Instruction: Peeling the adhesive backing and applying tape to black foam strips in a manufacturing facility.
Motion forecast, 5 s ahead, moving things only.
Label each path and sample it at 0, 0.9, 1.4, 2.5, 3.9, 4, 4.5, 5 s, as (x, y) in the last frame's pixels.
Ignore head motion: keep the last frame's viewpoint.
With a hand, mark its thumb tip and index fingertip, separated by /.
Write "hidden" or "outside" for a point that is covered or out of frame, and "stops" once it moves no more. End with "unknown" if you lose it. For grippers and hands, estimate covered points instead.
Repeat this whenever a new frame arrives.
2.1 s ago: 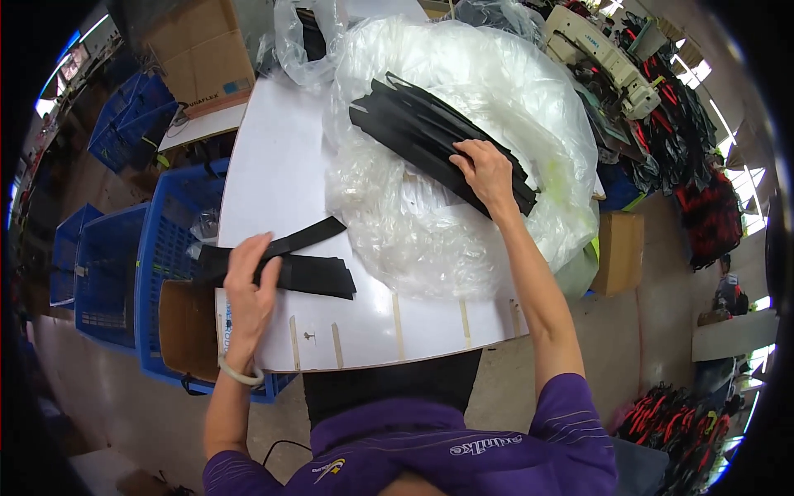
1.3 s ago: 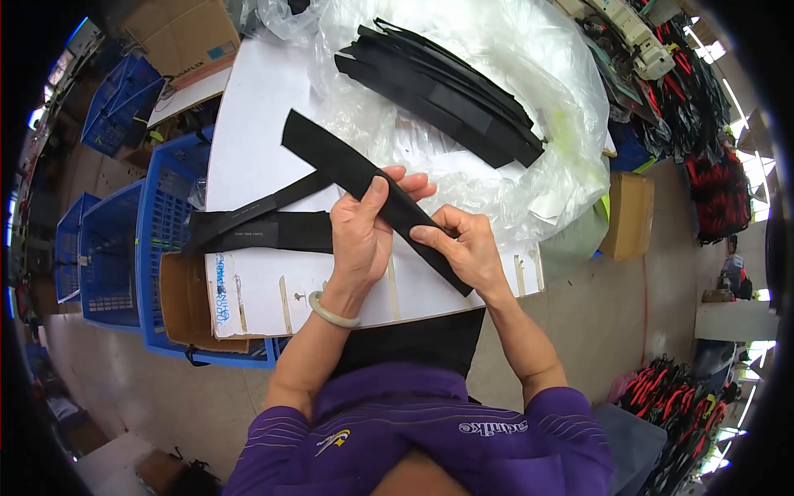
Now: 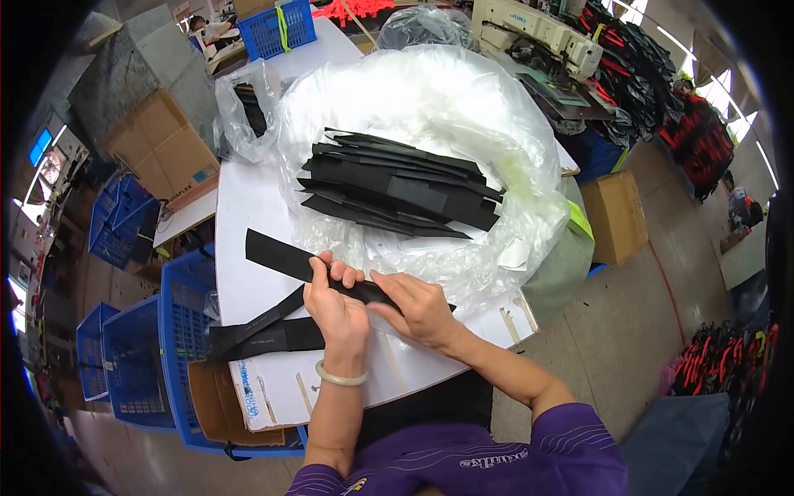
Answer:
black foam strip: (341, 279) (399, 254) (411, 201) (392, 164) (354, 298) (363, 295) (373, 289) (356, 312)
bundle of black foam strips: (399, 186) (399, 186) (393, 167) (378, 135) (383, 156) stops
translucent white plastic strip: hidden hidden hidden hidden (425, 228) (427, 217) (400, 268) (386, 302)
left hand: (310, 257)/(327, 255) (410, 226)/(422, 226) (411, 173)/(415, 164) (377, 123)/(384, 122) (334, 257)/(346, 280) (345, 254)/(356, 278) (392, 269)/(390, 264) (387, 300)/(377, 295)
right hand: (375, 304)/(378, 281) (498, 151)/(498, 138) (477, 145)/(472, 146) (446, 200)/(446, 188) (424, 230)/(438, 230) (425, 224)/(439, 221) (407, 273)/(411, 264) (392, 312)/(392, 294)

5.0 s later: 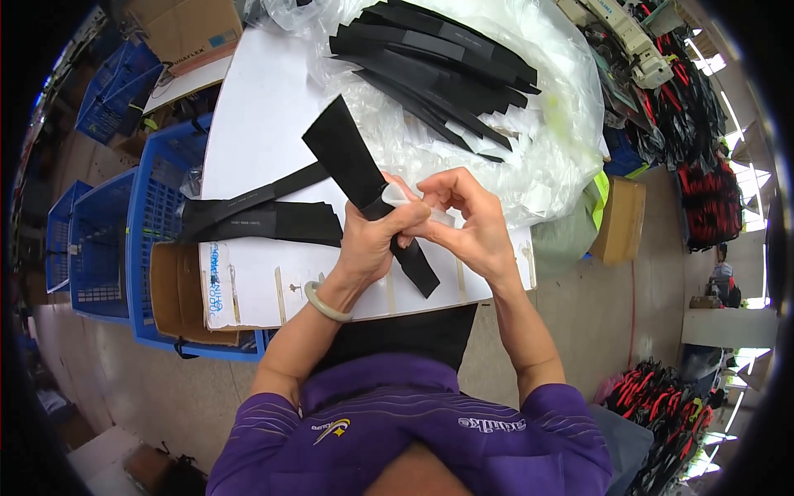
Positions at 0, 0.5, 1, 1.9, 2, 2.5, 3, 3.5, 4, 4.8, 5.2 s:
black foam strip: (378, 208) (365, 211) (352, 200) (353, 204) (354, 204) (348, 198) (357, 203) (366, 196) (380, 200) (432, 280) (426, 281)
translucent white plastic strip: (416, 207) (422, 244) (418, 248) (394, 239) (391, 242) (376, 225) (360, 207) (374, 200) hidden hidden hidden
left hand: (420, 205)/(408, 196) (328, 138)/(343, 163) (324, 149)/(353, 177) (313, 143)/(342, 174) (317, 143)/(345, 175) (311, 144)/(342, 171) (434, 232)/(403, 223) (439, 227)/(415, 224) (413, 194)/(438, 208) (416, 319)/(437, 275) (423, 320)/(451, 281)
right hand: (418, 220)/(424, 200) (417, 255)/(429, 248) (403, 246)/(424, 246) (399, 250)/(408, 244) (396, 248)/(406, 243) (380, 267)/(384, 236) (400, 280)/(409, 270) (406, 273)/(425, 267) (420, 257)/(426, 254) (460, 303)/(464, 278) (457, 313)/(462, 285)

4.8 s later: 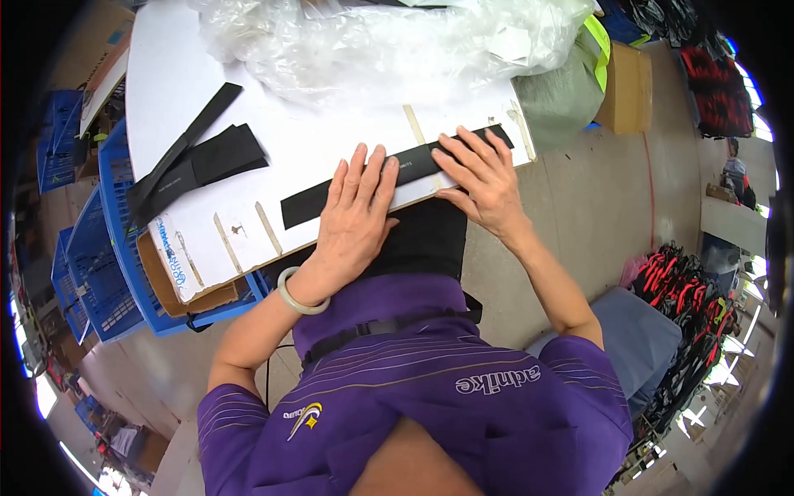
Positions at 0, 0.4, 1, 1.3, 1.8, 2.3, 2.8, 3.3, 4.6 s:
black foam strip: (397, 170) (388, 172) (387, 174) (389, 172) (389, 174) (386, 174) (397, 175) (390, 178) (368, 196)
left hand: (391, 221)/(398, 162) (400, 220)/(419, 165) (409, 212)/(421, 165) (412, 205)/(419, 167) (411, 208)/(422, 167) (409, 205)/(418, 164) (430, 201)/(429, 161) (434, 208)/(434, 164) (378, 219)/(387, 171)

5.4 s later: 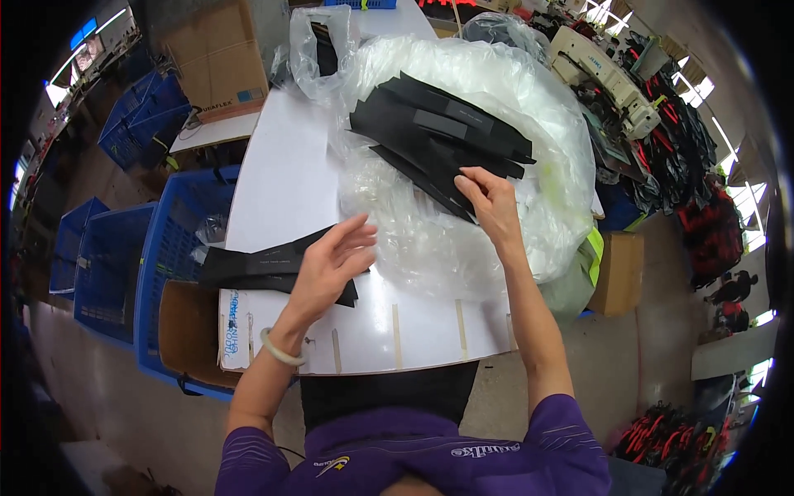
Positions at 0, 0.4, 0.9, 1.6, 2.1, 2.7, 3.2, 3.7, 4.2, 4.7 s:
black foam strip: (432, 177) (384, 240) (384, 248) (367, 312) (364, 352) (385, 253) (378, 260) (375, 267) stops
translucent white plastic strip: hidden hidden hidden hidden (508, 202) (430, 273) (423, 276) (425, 307) (416, 303) hidden
left hand: (371, 256)/(367, 219) (392, 229)/(410, 227) (386, 228)/(404, 239) (376, 289)/(385, 309) (387, 344)/(384, 351) (440, 276)/(435, 258) (413, 260)/(422, 262) (364, 224)/(382, 248) (356, 223)/(376, 248) (356, 223)/(375, 247)
right hand: (466, 180)/(465, 170) (424, 274)/(427, 275) (419, 287)/(427, 274) (451, 277)/(453, 269) (517, 212)/(521, 207) (437, 296)/(443, 274) (425, 287)/(433, 284) (420, 312)/(437, 306) (416, 317)/(430, 311) (409, 308)/(412, 293)

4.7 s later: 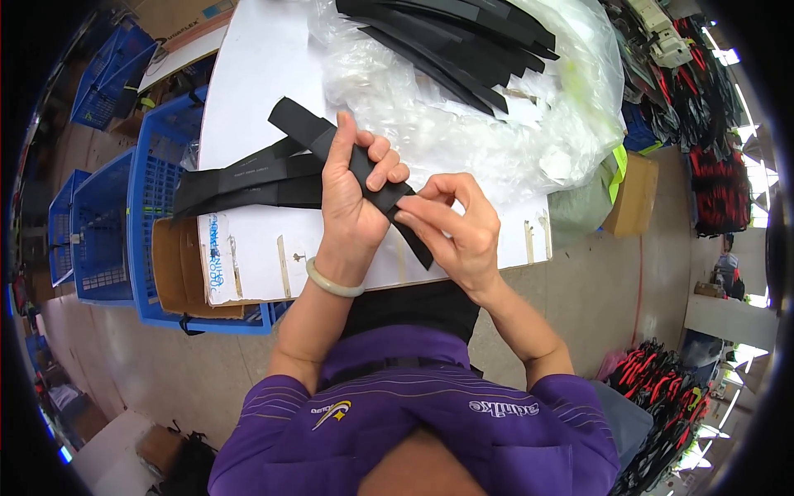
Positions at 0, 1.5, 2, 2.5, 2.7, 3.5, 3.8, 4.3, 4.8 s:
black foam strip: (354, 165) (395, 182) (395, 178) (442, 244) (436, 246) stops
left hand: (333, 115)/(359, 141) (467, 214)/(457, 220) (413, 164)/(456, 198) (447, 302)/(466, 258) (432, 294)/(455, 250) (437, 278)/(466, 248) (439, 279)/(464, 248) (452, 276)/(462, 249) (459, 276)/(470, 245)
right hand: (407, 215)/(411, 196) (421, 279)/(440, 261) (461, 256)/(476, 228) (469, 258)/(473, 252) (484, 268)/(484, 248) (478, 267)/(481, 250) (479, 267)/(481, 249) (483, 265)/(484, 249) (379, 252)/(383, 244)

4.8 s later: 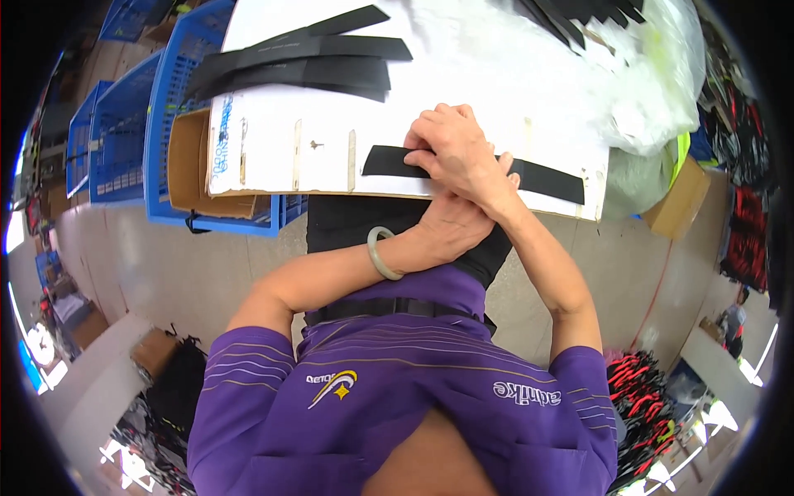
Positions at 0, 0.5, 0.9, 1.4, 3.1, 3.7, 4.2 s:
black foam strip: hidden hidden hidden hidden (561, 120) (491, 59) (493, 80)
left hand: (496, 208)/(516, 175) (499, 210)/(517, 179) (500, 213)/(515, 181) (490, 211)/(509, 180) (595, 22)/(608, 48) (505, 22)/(510, 43) (485, 4)/(488, 34)
right hand: (411, 158)/(417, 149) (400, 150)/(410, 145) (394, 155)/(404, 148) (415, 130)/(414, 126) (552, 114)/(568, 118) (506, 129)/(515, 140) (485, 113)/(517, 115)

